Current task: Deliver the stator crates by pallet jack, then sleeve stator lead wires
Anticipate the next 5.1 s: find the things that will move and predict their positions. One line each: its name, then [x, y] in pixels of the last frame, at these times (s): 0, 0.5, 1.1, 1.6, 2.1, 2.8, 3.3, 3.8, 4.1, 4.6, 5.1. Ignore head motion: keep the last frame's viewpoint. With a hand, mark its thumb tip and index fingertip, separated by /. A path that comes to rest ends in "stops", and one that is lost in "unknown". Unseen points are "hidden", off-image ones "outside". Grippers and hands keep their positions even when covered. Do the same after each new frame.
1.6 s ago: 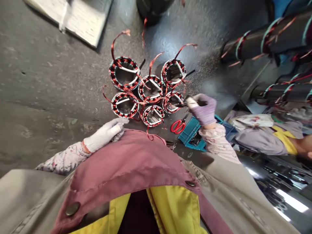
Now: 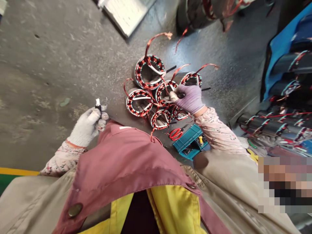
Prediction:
black marker pen: [178, 96] [188, 124] [173, 123] [150, 106] [166, 90] [172, 84] [181, 149] [211, 153] hidden hidden hidden
small black marker cap: [98, 106] [95, 113] [94, 116] [84, 113] [82, 108] [97, 109] [161, 140] hidden hidden hidden hidden
wound stator with red leads: [139, 103] [139, 103] [139, 103] [139, 103] [139, 103] [139, 103] [139, 103] [139, 103] [139, 103] [141, 99] [124, 103]
left hand: [104, 108]/[104, 109] [99, 114]/[103, 115] [99, 118]/[102, 119] [89, 115]/[92, 116] [87, 111]/[91, 111] [103, 116]/[105, 112] [162, 148]/[158, 140] [160, 131]/[160, 116] [120, 113]/[122, 97] [139, 109]/[148, 101] [124, 113]/[126, 103]
right hand: [170, 94]/[175, 96] [174, 118]/[178, 122] [165, 118]/[168, 122] [139, 104]/[145, 108] [154, 83]/[160, 92] [163, 75]/[170, 84] [184, 147]/[181, 148] [211, 147]/[209, 145] [199, 141]/[204, 133] [163, 114]/[169, 106] [161, 117]/[170, 112]

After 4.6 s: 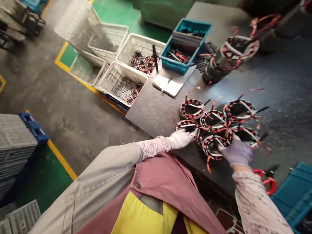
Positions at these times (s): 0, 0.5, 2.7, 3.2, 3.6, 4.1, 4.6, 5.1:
wound stator with red leads: [188, 129] [174, 133] [93, 96] [94, 93] [102, 91] [119, 90] hidden hidden
wound stator with red leads: [214, 146] [215, 153] hidden [118, 92] [124, 91] [129, 90] [129, 90] hidden
wound stator with red leads: [243, 137] [245, 147] hidden [127, 88] [131, 91] [135, 93] [135, 93] hidden
left hand: [187, 139]/[195, 132] [174, 142]/[176, 135] [89, 96]/[95, 98] [91, 94]/[94, 98] [99, 93]/[100, 96] [123, 94]/[122, 94] unknown
right hand: [218, 146]/[224, 138] [216, 151]/[229, 147] unknown

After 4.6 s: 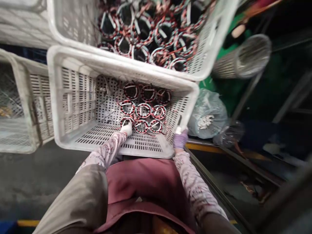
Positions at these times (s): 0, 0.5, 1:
right hand: [178, 126]/[179, 125] [197, 224]/[189, 213] outside

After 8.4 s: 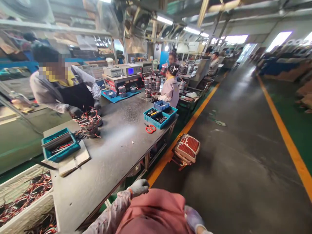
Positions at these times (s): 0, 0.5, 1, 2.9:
left hand: [149, 189]/[148, 188] [140, 154]/[141, 155] [144, 155]/[145, 156] unknown

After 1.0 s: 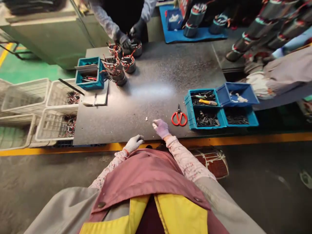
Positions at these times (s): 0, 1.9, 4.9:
right hand: [154, 125]/[152, 123] [222, 101]/[225, 100] [155, 120]/[155, 122]

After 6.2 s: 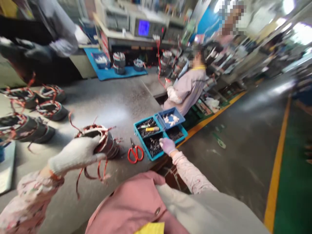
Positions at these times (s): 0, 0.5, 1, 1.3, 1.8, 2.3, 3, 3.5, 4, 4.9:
stack of wound stators: [97, 143] [99, 142] [97, 143] [97, 143] [98, 146] [101, 139] [102, 138] [102, 138] [97, 143] [98, 145]
black insulating sleeve: hidden hidden hidden hidden [160, 140] [128, 130] [123, 125] [118, 128] [116, 126] hidden
left hand: [105, 151]/[100, 146] [103, 154]/[103, 149] [101, 155]/[105, 150] [102, 153]/[104, 149] [106, 152]/[104, 149] [108, 151]/[106, 147] [110, 150]/[108, 145] [109, 150]/[108, 145] [82, 133]/[85, 120] unknown
right hand: [161, 142]/[160, 142] [158, 142]/[158, 140] [161, 139]/[160, 139] [162, 137]/[162, 137] [160, 137]/[160, 136] [125, 132]/[126, 128] [123, 126]/[122, 124] [120, 128]/[119, 127] [118, 135]/[110, 122] [105, 148]/[101, 137]

